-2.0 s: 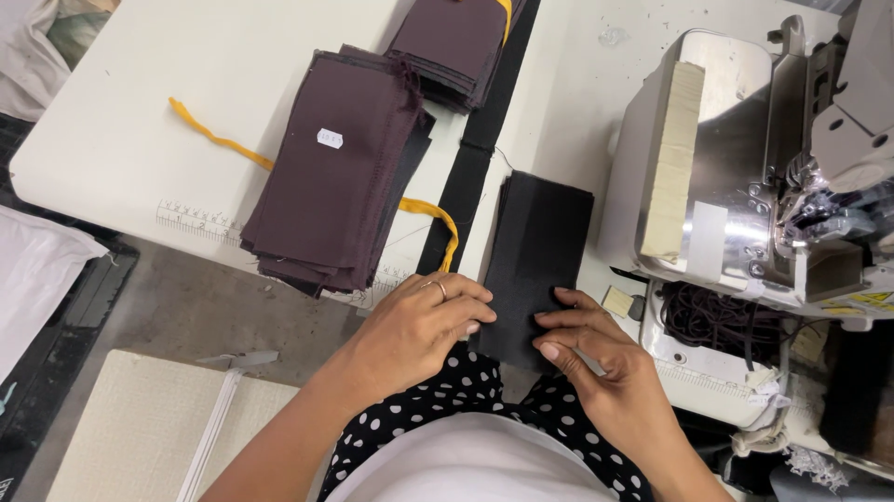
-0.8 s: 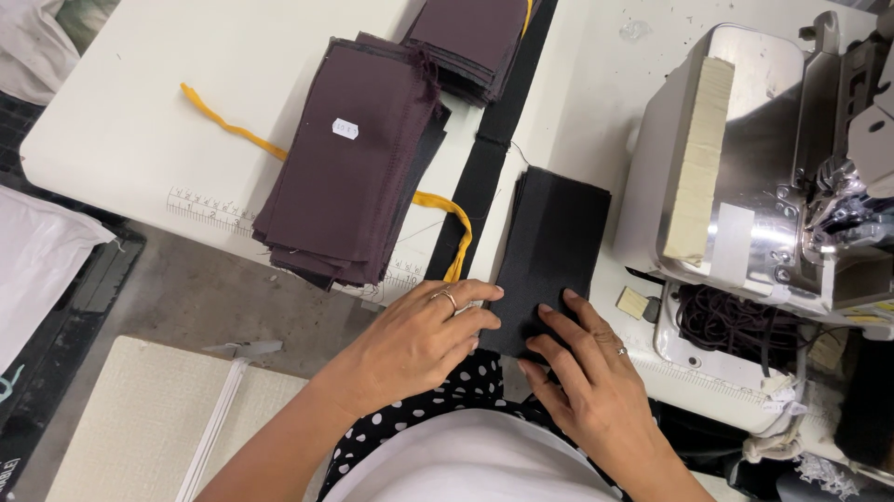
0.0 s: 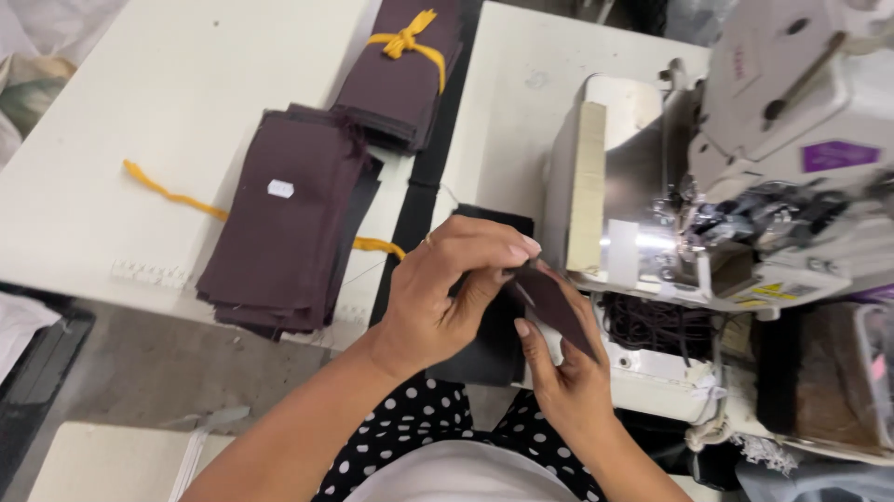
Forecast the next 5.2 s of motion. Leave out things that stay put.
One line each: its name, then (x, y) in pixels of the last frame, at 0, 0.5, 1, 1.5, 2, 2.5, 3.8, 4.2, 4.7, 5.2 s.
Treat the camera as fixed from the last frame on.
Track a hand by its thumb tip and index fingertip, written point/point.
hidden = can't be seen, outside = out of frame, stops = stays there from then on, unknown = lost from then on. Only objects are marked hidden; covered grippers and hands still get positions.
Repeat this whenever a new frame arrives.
purple fabric panel with black back and white sticker: (548, 300) (636, 375) (630, 356) (632, 354) (639, 312) (647, 249) (606, 39) (468, 107) (285, 197) (285, 197)
purple fabric panel with black back and white sticker: (492, 328) (492, 328) (492, 328) (492, 328) (492, 328) (492, 328) (492, 328) (492, 328) (492, 328) (487, 279)
left hand: (500, 267)/(516, 258) (631, 325)/(627, 288) (620, 318)/(624, 260) (619, 322)/(621, 260) (624, 321)/(629, 265) (618, 322)/(622, 265) outside unknown
right hand: (527, 328)/(537, 281) (667, 394)/(716, 334) (668, 367)/(678, 317) (664, 368)/(670, 321) (666, 360)/(677, 319) (668, 344)/(675, 304) (579, 344)/(575, 324) (484, 384)/(482, 349) (484, 381)/(480, 352) (520, 338)/(495, 333)

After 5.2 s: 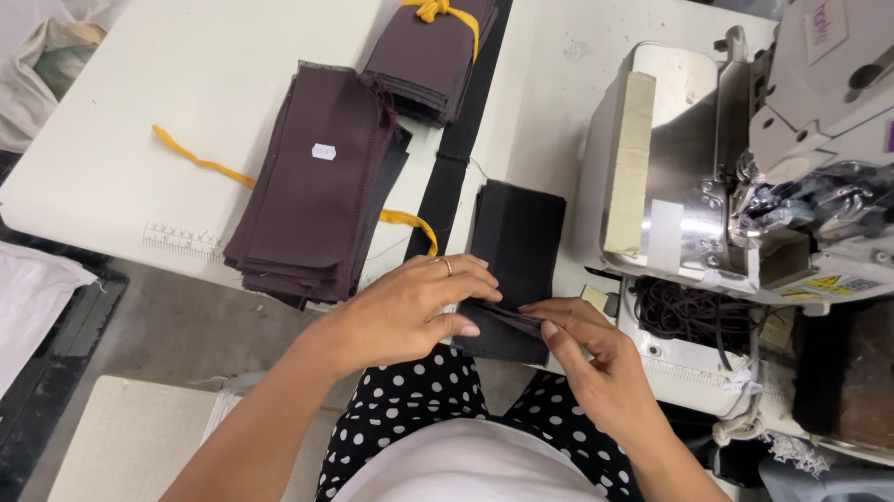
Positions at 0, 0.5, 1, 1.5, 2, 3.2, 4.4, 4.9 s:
purple fabric panel with black back and white sticker: (514, 262) (517, 260) (646, 353) (664, 337) (662, 328) (694, 194) hidden (330, 171)
left hand: (473, 327)/(495, 302) (482, 248)/(508, 246) (637, 299)/(659, 269) (657, 290)/(670, 233) (653, 292)/(664, 236) (619, 286)/(669, 249) unknown
right hand: (545, 325)/(518, 318) (565, 332)/(574, 283) (691, 385)/(732, 344) (725, 355)/(725, 322) (697, 365)/(703, 330) (701, 323)/(702, 293) (539, 360)/(551, 321) (523, 363)/(516, 336)

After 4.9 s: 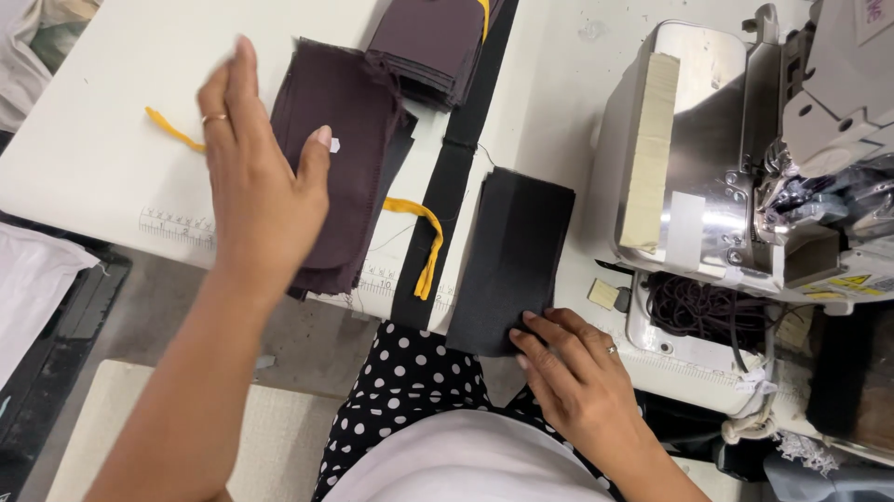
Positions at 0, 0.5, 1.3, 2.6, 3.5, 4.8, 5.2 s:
purple fabric panel with black back and white sticker: (511, 262) (535, 229) (678, 341) (686, 296) (724, 175) (347, 105) (323, 152)
left hand: (318, 127)/(258, 59) (482, 212)/(529, 214) (681, 291)/(704, 240) (674, 289)/(699, 235) (629, 261)/(690, 236) (308, 34)/(308, 39) (374, 143)/(335, 75)
right hand: (521, 359)/(515, 332) (588, 332)/(614, 281) (728, 364)/(759, 320) (714, 354)/(724, 319) (696, 337)/(700, 304) (524, 350)/(519, 326) (518, 352)/(514, 325)

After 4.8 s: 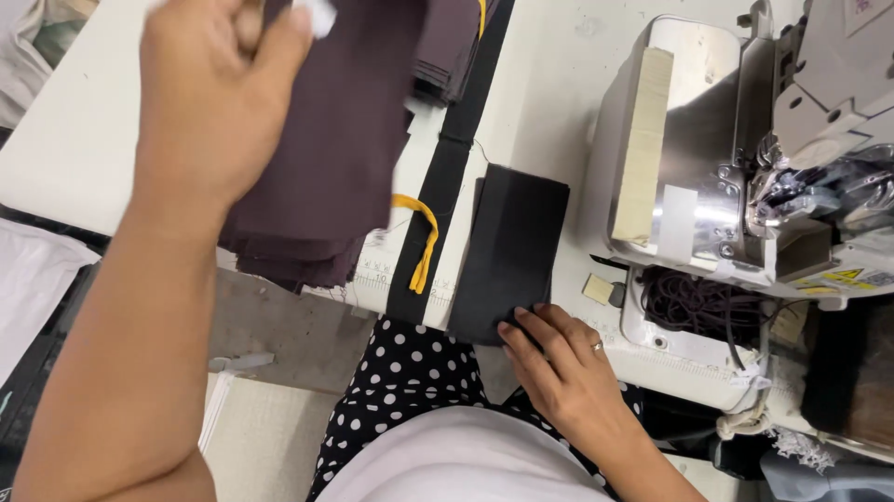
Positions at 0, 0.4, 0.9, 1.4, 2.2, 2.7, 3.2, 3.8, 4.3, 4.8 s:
purple fabric panel with black back and white sticker: (332, 105) (315, 147) stops
purple fabric panel with black back and white sticker: (510, 254) (510, 254) (517, 248) (518, 254) (513, 233) (519, 221) (673, 306) (664, 330) (663, 331) (677, 286)
stack of black fabric panels: (508, 257) (508, 257) (508, 257) (499, 264) (524, 240) stops
left hand: (292, 34)/(292, 40) (358, 142)/(316, 74) (491, 256)/(511, 242) (497, 261)/(486, 268) (483, 249)/(514, 257) (482, 233)/(509, 208) (658, 288)/(650, 233) (671, 294)/(686, 229) (668, 296)/(686, 230) (662, 290)/(688, 231)
right hand: (511, 349)/(506, 324) (505, 350)/(501, 324) (556, 310)/(555, 271) (484, 348)/(497, 308) (549, 312)/(568, 271) (576, 284)/(570, 262) (666, 381)/(759, 337) (709, 370)/(740, 329) (704, 373)/(728, 334) (708, 354)/(720, 319)

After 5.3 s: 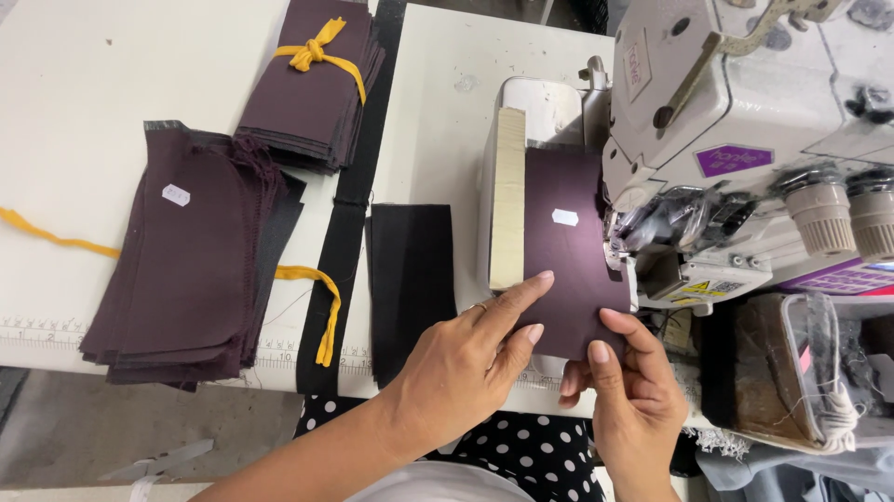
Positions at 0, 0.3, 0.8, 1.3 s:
purple fabric panel with black back and white sticker: (570, 254) (571, 219) (569, 135) hidden
left hand: (535, 332)/(544, 277) (524, 322)/(545, 279) (581, 107)/(517, 60) unknown
right hand: (599, 350)/(604, 316) (599, 341)/(607, 304) (531, 363)/(522, 343) (471, 388)/(472, 355)

